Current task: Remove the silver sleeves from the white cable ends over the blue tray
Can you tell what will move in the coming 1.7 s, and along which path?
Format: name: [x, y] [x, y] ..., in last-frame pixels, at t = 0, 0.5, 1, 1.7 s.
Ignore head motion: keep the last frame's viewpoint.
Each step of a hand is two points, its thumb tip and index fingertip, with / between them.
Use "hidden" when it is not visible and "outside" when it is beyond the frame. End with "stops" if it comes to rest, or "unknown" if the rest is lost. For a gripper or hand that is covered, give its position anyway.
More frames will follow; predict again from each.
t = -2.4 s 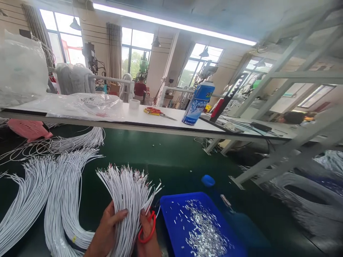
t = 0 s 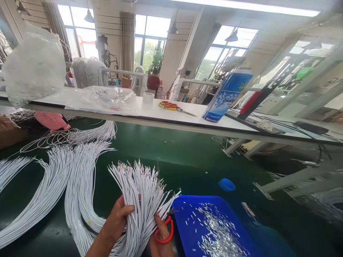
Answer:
red-handled scissors: [165, 229] [165, 229] [165, 226] [166, 217]
right hand: [157, 213]/[152, 202] [156, 212]/[149, 201] [156, 210]/[151, 197] [158, 207]/[157, 197]

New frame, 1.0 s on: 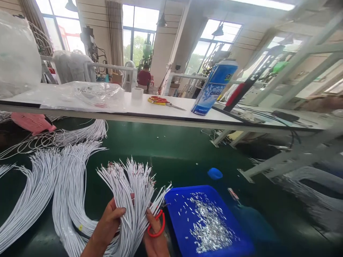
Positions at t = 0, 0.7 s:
bundle of white cables: [133, 202] [135, 195]
red-handled scissors: [157, 223] [159, 214]
left hand: [127, 208]/[130, 193] [129, 201]/[131, 189]

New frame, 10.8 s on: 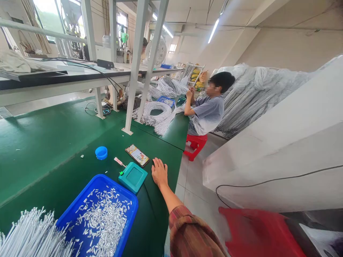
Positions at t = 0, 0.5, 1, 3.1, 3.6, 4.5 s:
right hand: [154, 166]/[153, 160] [155, 166]/[154, 159] [176, 163]/[171, 161] [186, 97]/[184, 99] [182, 101]/[180, 102] [173, 111]/[172, 111]

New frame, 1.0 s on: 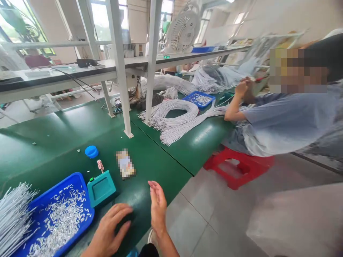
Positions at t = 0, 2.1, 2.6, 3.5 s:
left hand: [125, 224]/[130, 212] [237, 85]/[239, 83] [194, 113]/[190, 113] [247, 75]/[250, 79]
right hand: [154, 190]/[153, 183] [225, 93]/[220, 96] [217, 98]/[214, 100] [201, 113]/[200, 112]

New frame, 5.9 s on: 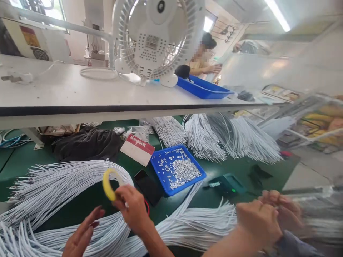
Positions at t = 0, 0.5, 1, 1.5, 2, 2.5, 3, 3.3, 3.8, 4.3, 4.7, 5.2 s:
yellow tape roll: [112, 185] [107, 170] [123, 150] [125, 154] hidden hidden hidden hidden hidden [117, 154] stops
red and white notebook: [138, 149] [138, 149] [139, 147] [131, 153] [129, 155] [130, 154] [128, 154] [131, 155] [125, 155] [126, 156] [126, 156] [125, 158]
left hand: [91, 223]/[97, 210] [116, 168]/[111, 158] [138, 149]/[129, 144] [134, 141]/[133, 146] [128, 151]/[128, 148] [131, 148]/[130, 147] [130, 151]/[129, 147] [133, 146]/[132, 147] [126, 153]/[126, 149] [123, 145]/[124, 146] [124, 149]/[124, 148] [121, 154]/[120, 150]
right hand: [114, 201]/[114, 196] [154, 172]/[151, 168] [152, 162]/[155, 156] [141, 173]/[139, 162] [145, 171]/[143, 163] [144, 170]/[143, 164] [153, 161]/[151, 161] [139, 167]/[136, 166] [135, 161]/[130, 156] [139, 149]/[135, 146] [136, 157]/[140, 146] [127, 158]/[127, 157]

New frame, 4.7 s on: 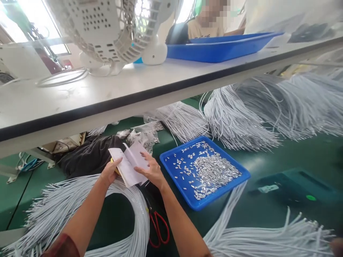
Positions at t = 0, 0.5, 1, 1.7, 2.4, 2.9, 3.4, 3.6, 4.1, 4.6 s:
red and white notebook: [130, 164] [132, 166] [140, 163] stops
pen with black grip: hidden [129, 163] [159, 151] hidden hidden hidden hidden hidden hidden hidden
left hand: [124, 158]/[124, 157] [121, 164]/[121, 159] [116, 155]/[115, 150] unknown
right hand: [136, 167]/[141, 152] [132, 166]/[132, 165] [160, 141]/[161, 136] unknown

